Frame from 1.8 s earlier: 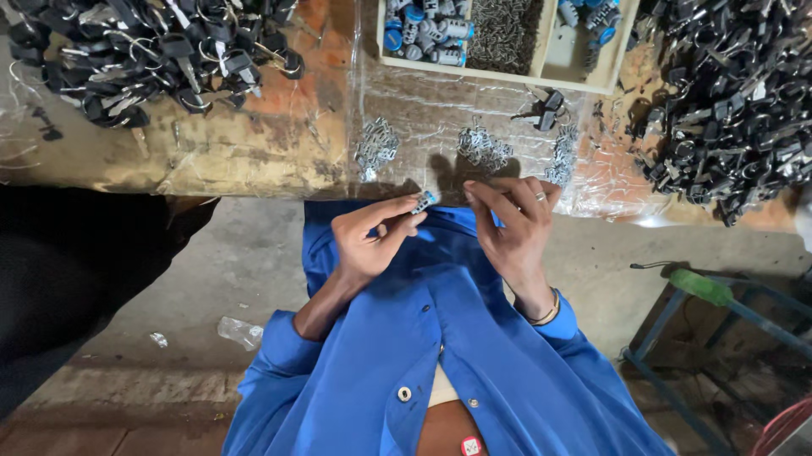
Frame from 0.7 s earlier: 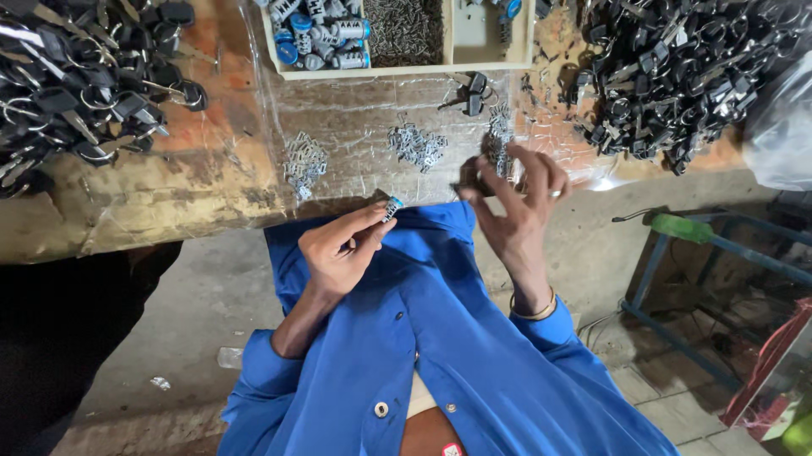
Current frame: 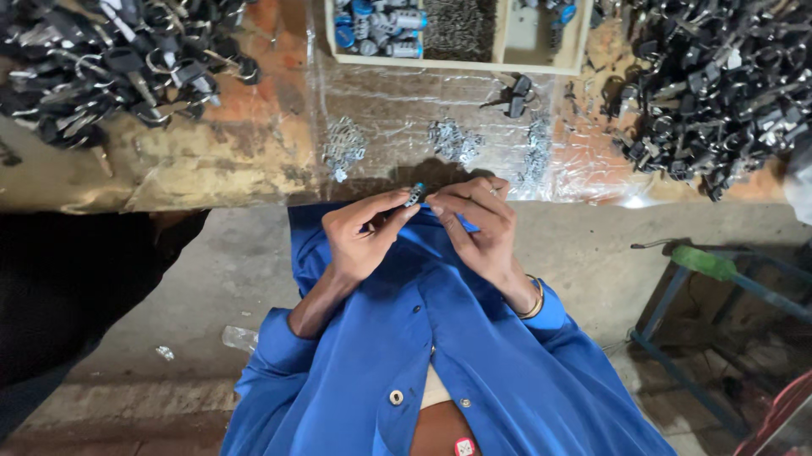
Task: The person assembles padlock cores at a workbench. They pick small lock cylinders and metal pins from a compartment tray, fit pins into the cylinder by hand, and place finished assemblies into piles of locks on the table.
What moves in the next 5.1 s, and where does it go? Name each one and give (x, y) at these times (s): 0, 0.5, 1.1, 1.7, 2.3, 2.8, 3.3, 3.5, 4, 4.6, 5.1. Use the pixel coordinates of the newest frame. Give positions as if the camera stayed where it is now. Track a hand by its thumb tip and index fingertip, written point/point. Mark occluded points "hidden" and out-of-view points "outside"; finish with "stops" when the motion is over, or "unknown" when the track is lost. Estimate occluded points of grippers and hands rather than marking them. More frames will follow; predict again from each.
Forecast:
silver lock cylinder with blue cap: (415, 195) (415, 195) (410, 197) (350, 208) (382, 195) (385, 196) (380, 197) (379, 197) (396, 194) (398, 194) (400, 201)
left hand: (411, 210)/(403, 194) (405, 213)/(402, 197) (404, 210)/(397, 195) (350, 223)/(338, 211) (380, 212)/(370, 196) (377, 216)/(377, 207) (375, 213)/(366, 200) (376, 212)/(367, 198) (393, 209)/(384, 194) (387, 209)/(385, 192) (395, 214)/(388, 201)
right hand: (436, 211)/(435, 201) (422, 212)/(423, 201) (502, 112)/(529, 80) (370, 206)/(366, 164) (406, 208)/(401, 199) (397, 211)/(400, 203) (403, 209)/(417, 161) (408, 210)/(415, 166) (432, 193)/(435, 186) (404, 207)/(412, 194) (492, 191)/(508, 179)

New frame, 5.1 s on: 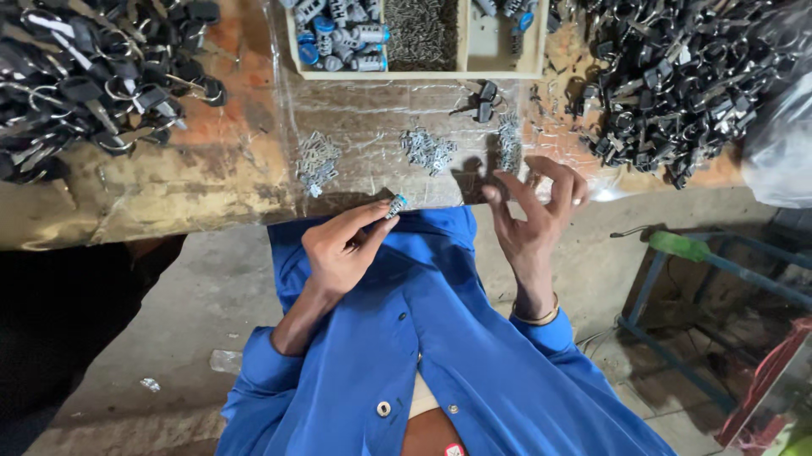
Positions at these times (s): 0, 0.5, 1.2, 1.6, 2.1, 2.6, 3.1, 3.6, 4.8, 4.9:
silver lock cylinder with blue cap: (395, 206) (387, 202) (387, 201) (388, 201) (388, 201) (400, 223) (399, 223) stops
left hand: (390, 220)/(382, 207) (384, 219)/(376, 203) (385, 217)/(375, 203) (385, 216)/(376, 202) (384, 216)/(377, 202) (386, 239)/(392, 229) (388, 241)/(394, 226) (387, 234)/(389, 218) (393, 238)/(389, 227) (391, 239)/(384, 230)
right hand: (485, 190)/(500, 177) (465, 208)/(475, 197) (437, 223)/(442, 220) (395, 213)/(397, 208) (396, 216)/(402, 208) (397, 238)/(411, 221) (395, 245)/(409, 228) (401, 239)/(408, 218) (436, 212)/(433, 189) (470, 160)/(474, 133)

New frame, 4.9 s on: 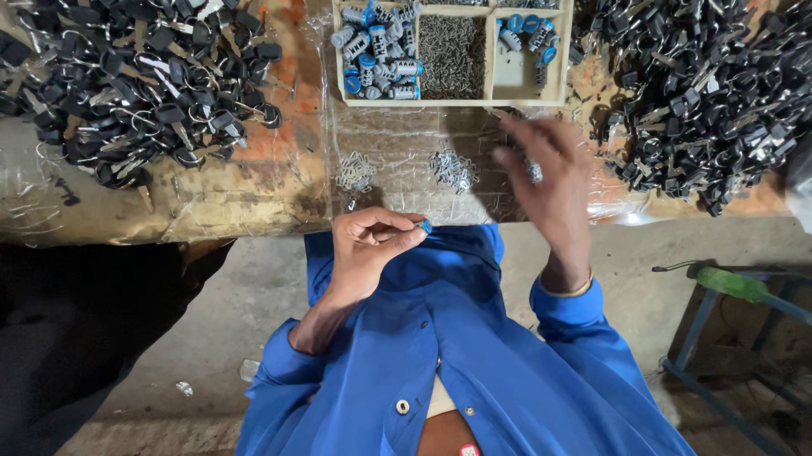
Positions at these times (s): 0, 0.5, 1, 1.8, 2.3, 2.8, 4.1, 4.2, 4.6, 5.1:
silver lock cylinder with blue cap: (421, 228) (423, 229) (428, 232) (493, 277) hidden hidden hidden hidden hidden hidden
black-headed keys on a ring: (506, 129) (515, 129) (465, 223) (512, 262) hidden hidden hidden hidden hidden hidden
silver lock cylinder with blue cap: hidden hidden hidden hidden hidden hidden (494, 93) (468, 94) (428, 101) (426, 104)
black-headed keys on a ring: hidden hidden hidden hidden hidden (612, 154) (524, 165) (502, 161) (495, 164) (487, 167)
left hand: (417, 238)/(410, 229) (417, 237)/(382, 236) (422, 239)/(383, 238) (447, 251)/(436, 236) (429, 253)/(418, 238) (460, 154)/(456, 141) (484, 101)/(501, 81) (456, 105)/(472, 82) (422, 115)/(422, 90) (418, 119)/(417, 96)
right hand: (497, 163)/(502, 134) (509, 157)/(519, 135) (475, 226)/(474, 215) (526, 258)/(518, 252) (622, 122)/(653, 93) (599, 154)/(623, 136) (516, 169)/(531, 156) (502, 165)/(514, 153) (465, 139)/(468, 127) (453, 101)/(450, 83)

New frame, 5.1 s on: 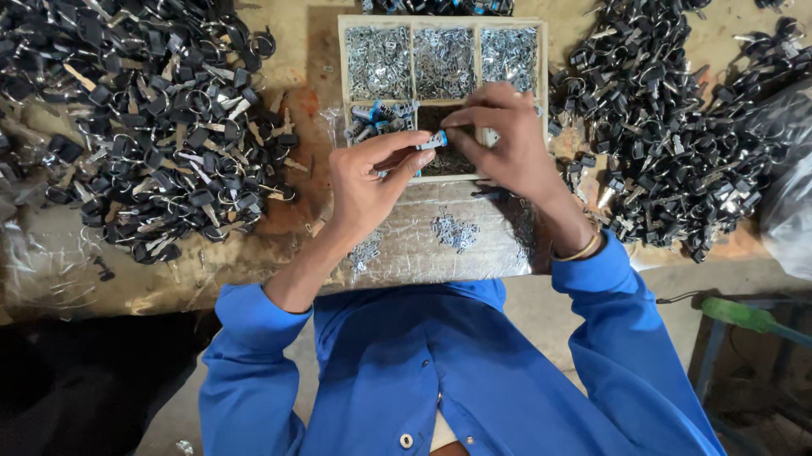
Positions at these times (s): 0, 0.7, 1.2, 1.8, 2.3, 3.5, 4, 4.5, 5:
silver lock cylinder with blue cap: (433, 141) (424, 152) (423, 154) (428, 147) (425, 154) (428, 146) stops
right hand: (456, 137)/(453, 121) (441, 151)/(434, 144) (440, 156)/(430, 144) (450, 130)/(460, 126) (437, 151)/(435, 140) (443, 153)/(444, 140) (443, 142)/(440, 134) (439, 148)/(438, 136) (446, 155)/(436, 138)

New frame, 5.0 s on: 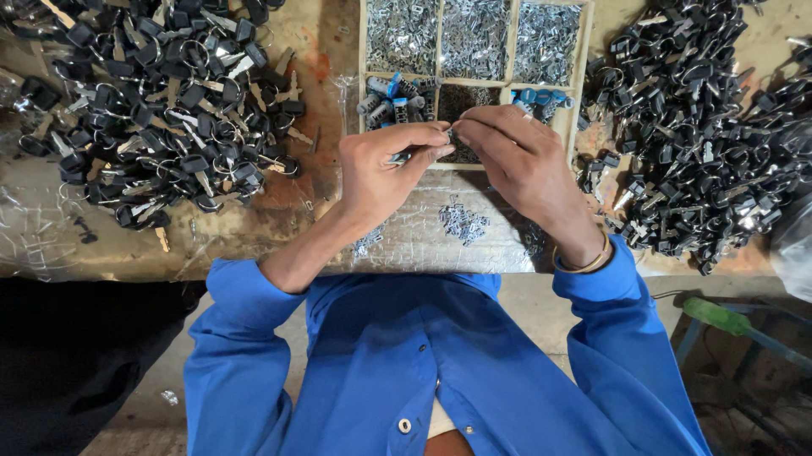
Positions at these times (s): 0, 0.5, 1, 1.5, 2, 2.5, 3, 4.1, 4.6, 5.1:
right hand: (471, 143)/(464, 124) (469, 126)/(468, 117) (473, 109)/(488, 106) (465, 128)/(465, 117) (462, 128)/(463, 117) (466, 135)/(463, 119) (483, 110)/(483, 93) (464, 121)/(463, 116) (459, 127)/(462, 114) (477, 122)/(478, 111)

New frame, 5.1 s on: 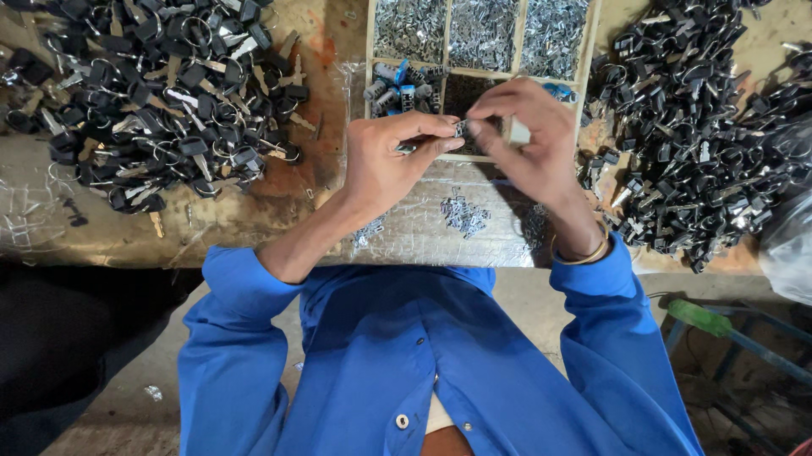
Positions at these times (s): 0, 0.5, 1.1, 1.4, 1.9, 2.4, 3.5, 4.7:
silver lock cylinder with blue cap: (461, 128) (465, 126) (464, 125) (460, 127) (458, 131) (465, 125) (419, 251) (434, 257)
left hand: (448, 138)/(448, 126) (449, 137)/(449, 123) (449, 138)/(446, 124) (448, 137)/(447, 125) (449, 138)/(447, 126) (447, 135)/(448, 123) (411, 261)/(407, 241) (426, 269)/(424, 257)
right hand: (477, 123)/(479, 112) (471, 121)/(471, 114) (483, 108)/(493, 107) (475, 124)/(475, 113) (470, 129)/(467, 118) (493, 117)/(500, 104) (453, 274)/(474, 246) (442, 267)/(450, 255)

